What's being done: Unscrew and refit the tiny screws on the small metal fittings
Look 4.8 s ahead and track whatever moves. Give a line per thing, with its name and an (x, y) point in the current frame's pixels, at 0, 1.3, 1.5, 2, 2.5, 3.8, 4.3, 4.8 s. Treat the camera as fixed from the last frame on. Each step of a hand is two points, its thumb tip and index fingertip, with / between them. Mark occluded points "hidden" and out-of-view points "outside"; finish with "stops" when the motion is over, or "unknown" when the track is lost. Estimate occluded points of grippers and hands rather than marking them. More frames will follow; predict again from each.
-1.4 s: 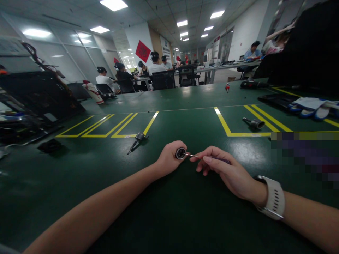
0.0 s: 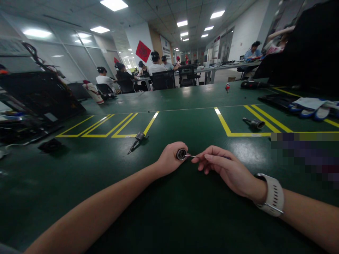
left hand: (188, 156)/(185, 157) (189, 156)/(186, 157) (189, 158)/(186, 158) (192, 158)/(186, 159) (193, 159)/(186, 160) (194, 158)/(187, 160) (193, 159)/(186, 159) (187, 157)/(184, 157)
right hand: (204, 155)/(202, 159) (204, 158)/(198, 159) (204, 159)/(197, 158) (203, 157)/(198, 158) (204, 157)/(198, 158) (203, 157)/(199, 158) (204, 155)/(200, 158) (202, 161)/(195, 162)

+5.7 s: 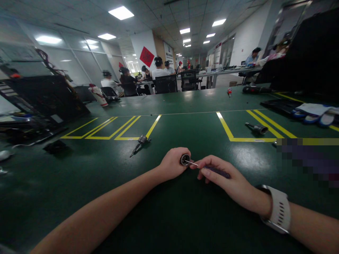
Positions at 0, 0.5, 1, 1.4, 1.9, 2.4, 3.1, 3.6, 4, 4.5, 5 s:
purple-handled precision screwdriver: (210, 169) (212, 167) (211, 176) (213, 163) (214, 165) (212, 161) (213, 164) (212, 160) stops
right hand: (202, 170)/(196, 169) (205, 167)/(199, 168) (203, 177)/(198, 177) (207, 161)/(204, 165) (206, 163)/(203, 167) (209, 158)/(206, 162) (206, 162)/(203, 166) (209, 158)/(207, 162) (207, 159)/(206, 164) (210, 157)/(209, 162) (211, 157)/(211, 163)

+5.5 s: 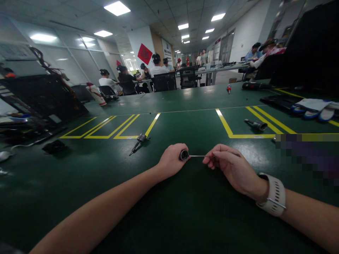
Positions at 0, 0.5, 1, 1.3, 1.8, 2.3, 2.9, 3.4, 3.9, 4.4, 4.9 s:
purple-handled precision screwdriver: (212, 156) (215, 156) (215, 157) (214, 157) (213, 157) (209, 158) (208, 158) (210, 156) (218, 157) (211, 164) (209, 165)
right hand: (212, 152)/(211, 157) (210, 152)/(209, 158) (209, 153)/(207, 158) (208, 154)/(207, 159) (207, 155)/(205, 160) (203, 157)/(200, 159) (203, 161)/(198, 160) (204, 157)/(200, 158) (213, 154)/(208, 158) (204, 163)/(199, 166) (201, 166)/(196, 169)

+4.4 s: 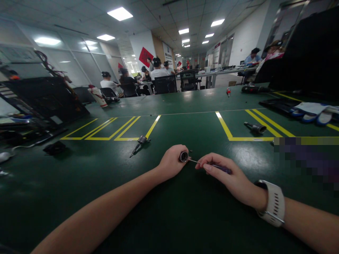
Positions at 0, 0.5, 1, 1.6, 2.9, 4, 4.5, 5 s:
purple-handled precision screwdriver: (211, 166) (209, 167) (210, 167) (211, 164) (211, 159) (212, 158) (214, 160) (212, 167)
right hand: (204, 165)/(199, 168) (201, 168)/(196, 171) (202, 167)/(198, 169) (203, 163)/(197, 165) (205, 158)/(202, 162) (207, 156)/(204, 161) (208, 157)/(205, 163) (204, 166)/(197, 169)

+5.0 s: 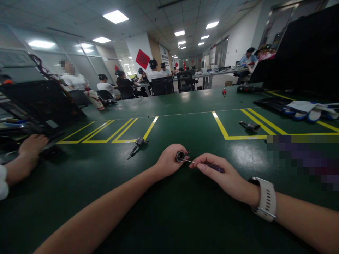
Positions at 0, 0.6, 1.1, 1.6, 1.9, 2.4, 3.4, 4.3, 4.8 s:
purple-handled precision screwdriver: (206, 166) (204, 160) (204, 160) (204, 158) (204, 160) (204, 159) (205, 161) (208, 159) (206, 158)
left hand: (189, 159)/(185, 158) (187, 157)/(184, 158) (185, 158)/(184, 159) (186, 157)/(183, 158) (187, 160)/(185, 161) (187, 160)/(185, 161) (185, 157)/(182, 158) (183, 154)/(180, 154) (187, 159)/(187, 158)
right hand: (198, 165)/(192, 168) (199, 159)/(195, 163) (198, 160)/(194, 164) (199, 157)/(197, 161) (199, 159)/(196, 163) (199, 159)/(197, 163) (198, 160)/(194, 164) (202, 156)/(197, 159) (199, 156)/(197, 161)

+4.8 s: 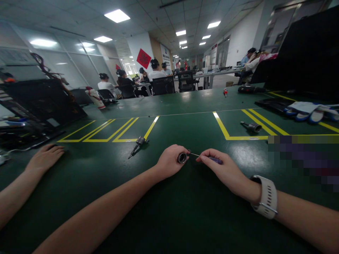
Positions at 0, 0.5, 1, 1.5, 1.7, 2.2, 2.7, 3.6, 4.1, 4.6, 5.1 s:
purple-handled precision screwdriver: (207, 158) (207, 158) (209, 157) (212, 153) (212, 153) (200, 145) (176, 140) (235, 119) (226, 116) (207, 126) (197, 151)
small cylindrical metal fitting: (182, 157) (183, 158) (183, 158) (182, 156) (184, 157) (181, 155) (203, 142) (227, 126) (229, 127) stops
small metal fitting with long stem: (138, 145) (138, 145) (138, 145) (138, 145) (138, 145) (138, 145) (138, 145) (140, 140) (141, 138) (172, 151) (194, 182)
left hand: (188, 159)/(188, 158) (188, 159)/(189, 158) (188, 159)/(188, 158) (195, 163)/(187, 156) (194, 164)/(189, 157) (176, 149)/(179, 141) (169, 140)/(170, 137) (145, 128)/(143, 127) (149, 140)/(148, 135) (178, 156)/(182, 154) (201, 193)/(211, 188)
right hand: (201, 156)/(198, 160) (200, 158)/(197, 161) (204, 154)/(201, 159) (209, 149)/(206, 154) (206, 151)/(203, 153) (191, 150)/(189, 147) (175, 151)/(173, 149) (226, 126)/(228, 121) (224, 120)/(220, 117) (204, 129)/(199, 128) (193, 156)/(188, 154)

